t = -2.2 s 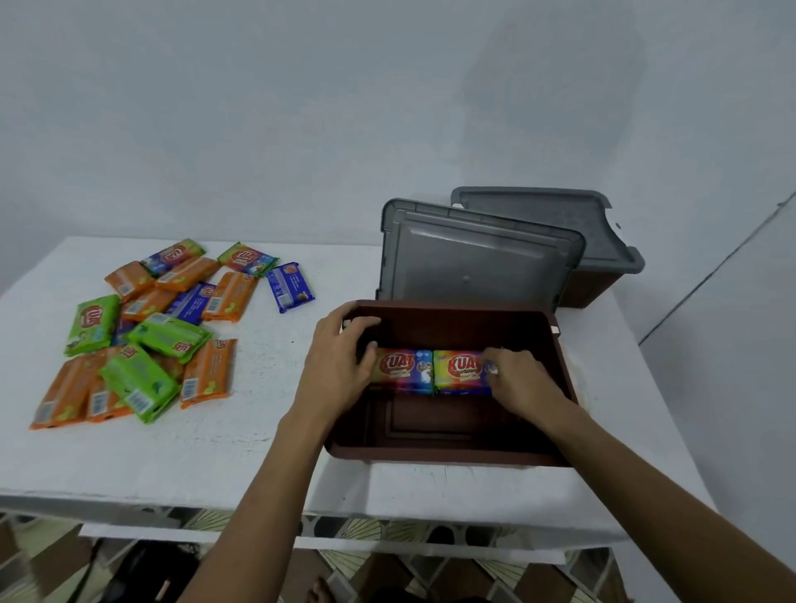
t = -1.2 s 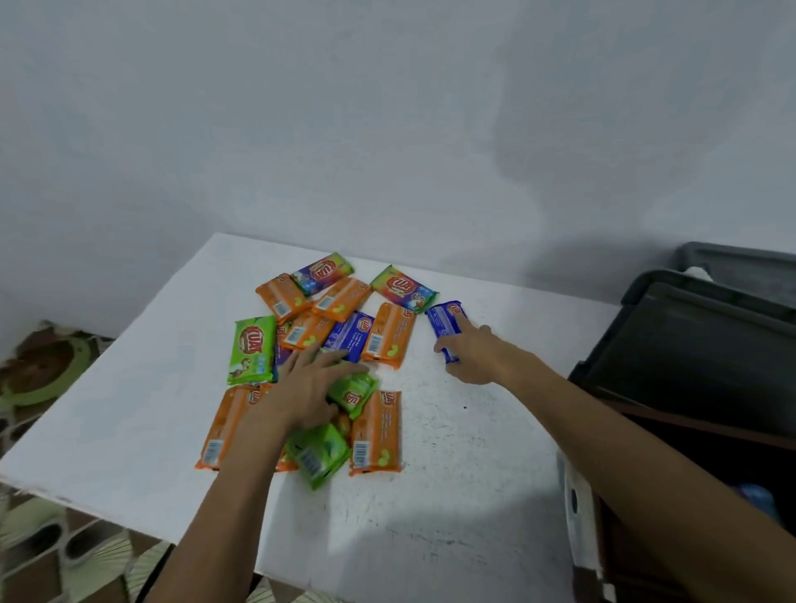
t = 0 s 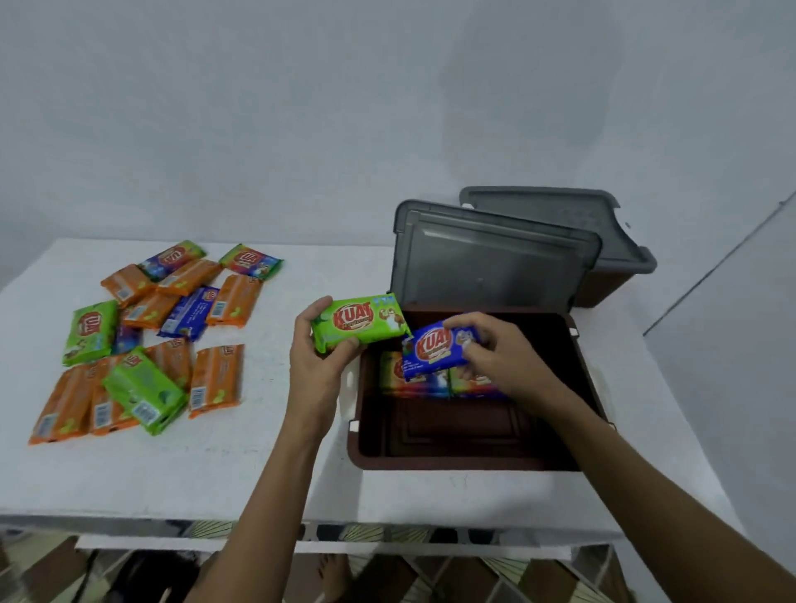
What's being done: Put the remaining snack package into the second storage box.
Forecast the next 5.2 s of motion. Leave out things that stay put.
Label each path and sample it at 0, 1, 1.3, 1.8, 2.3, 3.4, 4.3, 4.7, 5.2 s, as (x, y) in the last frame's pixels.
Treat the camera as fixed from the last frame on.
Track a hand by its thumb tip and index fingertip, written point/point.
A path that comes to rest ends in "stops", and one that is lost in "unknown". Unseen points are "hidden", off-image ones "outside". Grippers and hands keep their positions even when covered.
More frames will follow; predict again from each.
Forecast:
blue snack packet: (439, 348) (417, 375) stops
green snack packet: (359, 321) (484, 344) (495, 365) (482, 379) stops
green snack packet: (144, 389) (144, 389) (144, 389) (144, 389) (151, 395) (239, 318) (398, 332) (508, 344) (485, 361)
orange snack packet: (216, 378) (216, 378) (216, 378) (216, 378) (208, 378) (381, 310) (414, 363) stops
left hand: (355, 341)/(334, 300) (428, 360)/(421, 318) (388, 356)/(382, 329) (303, 373)/(308, 350) (138, 349)/(116, 348) (230, 319)/(225, 283) (372, 348)/(367, 305) (392, 346)/(395, 314) (374, 349)/(383, 331)
right hand: (466, 346)/(447, 329) (514, 344)/(501, 333) (515, 362)/(507, 353) (386, 352)/(385, 319) (195, 407)/(181, 384) (397, 310)/(385, 297) (456, 326)/(444, 315) (532, 346)/(516, 338) (501, 357)/(503, 340)

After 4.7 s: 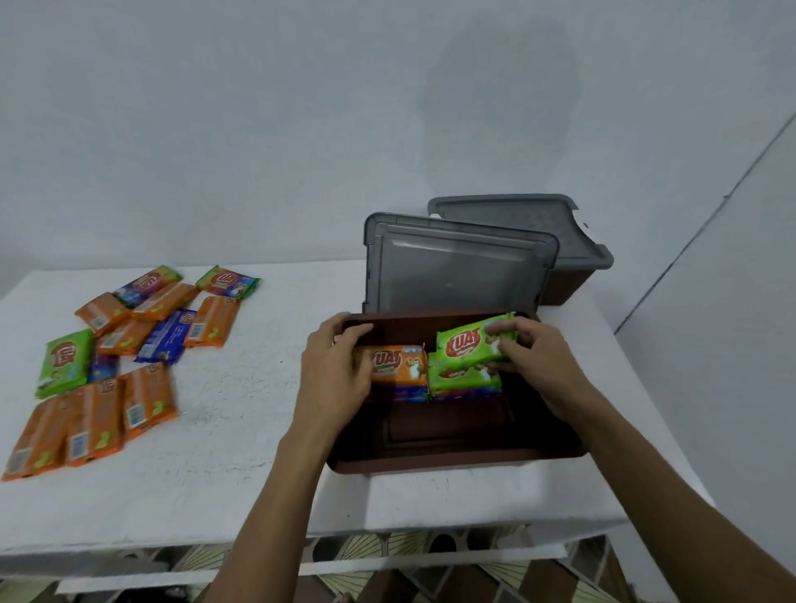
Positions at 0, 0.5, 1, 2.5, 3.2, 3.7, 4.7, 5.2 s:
green snack packet: (476, 343) (458, 362) (457, 375) stops
orange snack packet: (148, 398) (148, 398) (148, 398) (200, 353) (414, 346) (391, 362) (384, 358) (384, 358)
orange snack packet: (94, 420) (94, 420) (94, 420) (153, 419) (304, 337) (337, 346) (456, 356) (462, 353)
left hand: (365, 353)/(367, 322) (349, 357)/(357, 340) (149, 409)/(153, 391) (159, 424)/(150, 390) (301, 352)/(267, 312) (331, 360)/(298, 325) (365, 358)/(362, 337) (221, 331)/(223, 316)
right hand: (498, 343)/(484, 337) (472, 357)/(474, 341) (218, 371)/(212, 344) (211, 355)/(202, 341) (439, 352)/(416, 328) (416, 357)/(413, 345) (470, 342)/(470, 325) (267, 280)/(261, 260)

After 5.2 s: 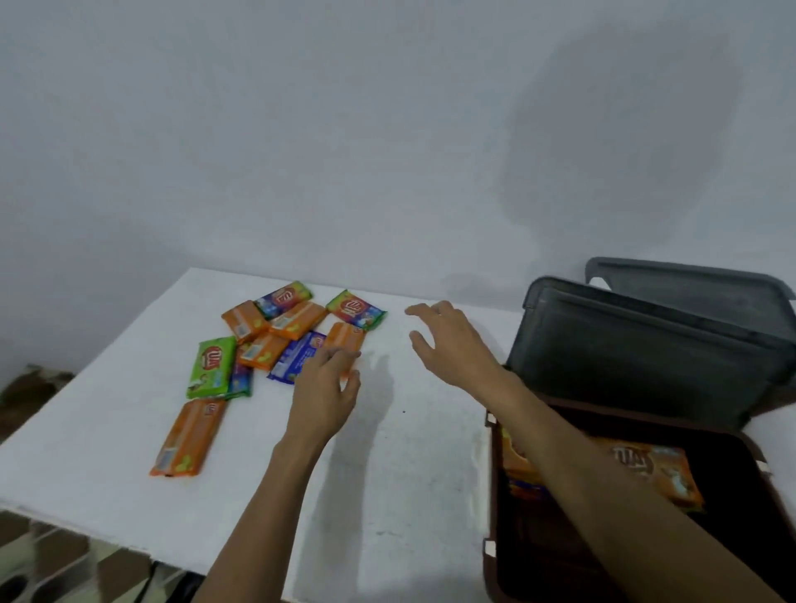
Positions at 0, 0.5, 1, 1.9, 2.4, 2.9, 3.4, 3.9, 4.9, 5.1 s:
rainbow snack packet: (356, 310) (347, 305) (372, 302) (564, 524) (528, 514) (535, 523) stops
orange snack packet: (298, 320) (303, 313) (309, 304) (482, 431) (487, 436) (623, 498) (622, 534) stops
orange snack packet: (345, 339) (345, 339) (345, 339) (345, 339) (345, 339) (345, 339) (345, 339) (345, 339) (341, 342) (346, 321)
orange snack packet: (189, 436) (189, 436) (189, 436) (189, 436) (189, 436) (189, 436) (189, 436) (189, 436) (195, 409) (233, 410)
left hand: (356, 372)/(358, 355) (308, 321)/(299, 309) (320, 317)/(298, 273) (496, 465)/(473, 411) (501, 468)/(478, 414) (637, 557)/(618, 468) (530, 491)/(522, 455) (510, 487)/(512, 460) (215, 424)/(209, 400) (239, 421)/(232, 384)
right hand: (413, 330)/(408, 306) (348, 312)/(361, 296) (384, 294)/(374, 283) (604, 548)/(570, 498) (569, 540)/(542, 503) (690, 534)/(661, 488) (673, 566)/(645, 535) (623, 519)/(625, 521) (322, 365)/(312, 333) (347, 337)/(340, 320)

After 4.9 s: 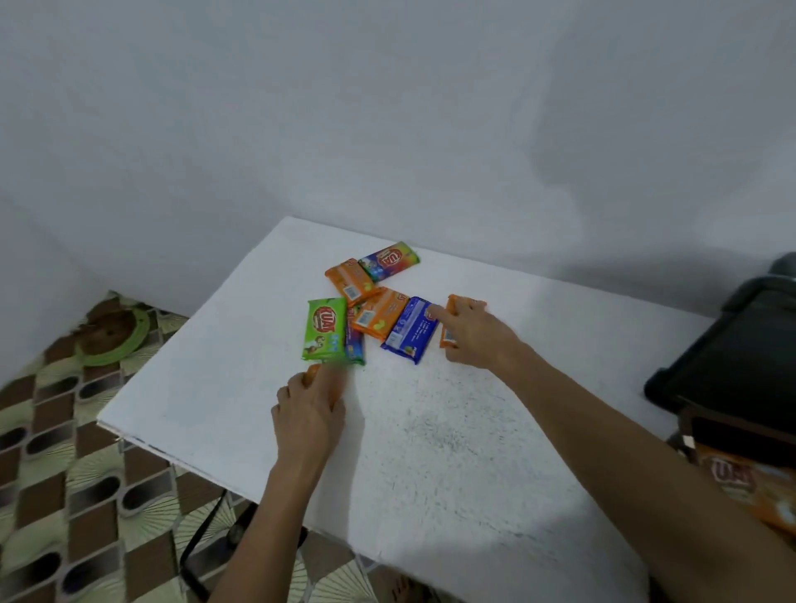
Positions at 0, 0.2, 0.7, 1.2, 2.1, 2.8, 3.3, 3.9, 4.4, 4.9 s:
orange snack packet: (461, 318) (475, 297) (770, 454) (765, 582) (727, 573) stops
orange snack packet: (316, 374) (360, 383) (623, 408) (754, 482) outside outside hidden hidden hidden outside
blue snack packet: (412, 328) (412, 328) (412, 328) (412, 328) (412, 328) (412, 328) (412, 328) (407, 329) (501, 329) outside
green snack packet: (326, 328) (326, 328) (326, 328) (326, 328) (326, 328) (326, 328) (326, 328) (333, 315) (403, 328) (645, 415)
left hand: (338, 393)/(329, 366) (369, 396)/(360, 355) (610, 425)/(603, 384) (732, 500)/(731, 463) outside (740, 522)/(742, 495) (494, 405)/(500, 387) (353, 319)/(325, 306) (430, 329)/(407, 284) (679, 410)/(663, 356)
right hand: (444, 342)/(432, 305) (482, 317)/(471, 296) outside outside outside outside (629, 379)/(613, 358) (400, 349)/(404, 291) (542, 312)/(529, 298) outside

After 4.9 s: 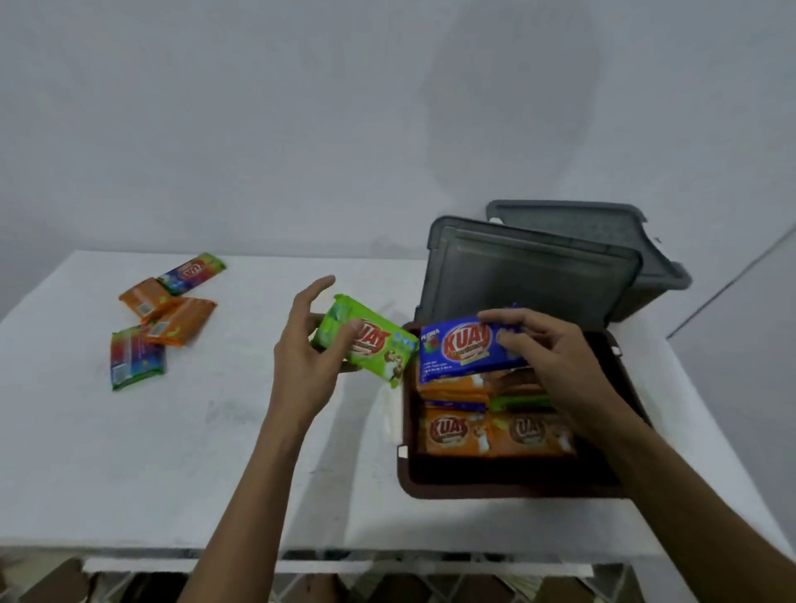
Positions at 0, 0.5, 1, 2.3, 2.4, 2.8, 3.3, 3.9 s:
blue snack packet: (470, 347) (475, 430) (465, 435) stops
green snack packet: (367, 338) (400, 361) (439, 364) (536, 430) stops
rainbow snack packet: (137, 356) (137, 356) (137, 356) (137, 356) (137, 356) (144, 349) (153, 343) (287, 302)
orange snack packet: (180, 321) (180, 321) (180, 321) (180, 321) (180, 321) (180, 321) (180, 310) (370, 303)
left hand: (357, 322)/(337, 284) (384, 358)/(374, 340) (422, 356)/(414, 335) (394, 378)/(394, 361) (343, 368)/(345, 353) (171, 357)/(142, 346) (165, 347)/(124, 321) (288, 312)/(259, 280)
right hand: (503, 330)/(483, 315) (507, 436)/(489, 412) (507, 370)/(501, 354) (493, 350)/(489, 345) (433, 320)/(427, 310) (206, 323)/(197, 296) (183, 310)/(163, 295) (375, 294)/(362, 280)

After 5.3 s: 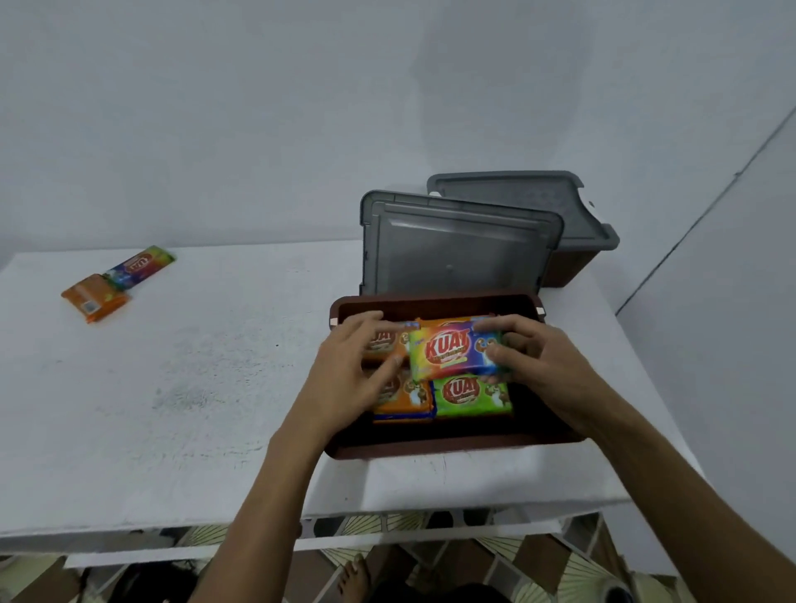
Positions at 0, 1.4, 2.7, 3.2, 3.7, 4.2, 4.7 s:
rainbow snack packet: (455, 349) hidden (471, 392) stops
orange snack packet: (94, 297) (94, 297) (151, 273) (322, 319) (333, 328) (445, 350) (467, 378)
rainbow snack packet: (138, 267) (138, 267) (231, 256) (391, 348) (384, 384) (402, 390) (402, 390)
left hand: (402, 355)/(397, 322) (168, 319)/(169, 309) (172, 282)/(124, 254) (320, 338)/(293, 307) (332, 343)/(305, 310) (405, 367)/(400, 337) (368, 356)/(360, 334)
right hand: (488, 347)/(477, 329) (209, 258)/(204, 245) (235, 239)/(225, 226) (419, 342)/(397, 325) (411, 382)/(401, 361) (478, 352)/(468, 336) (495, 374)/(479, 359)

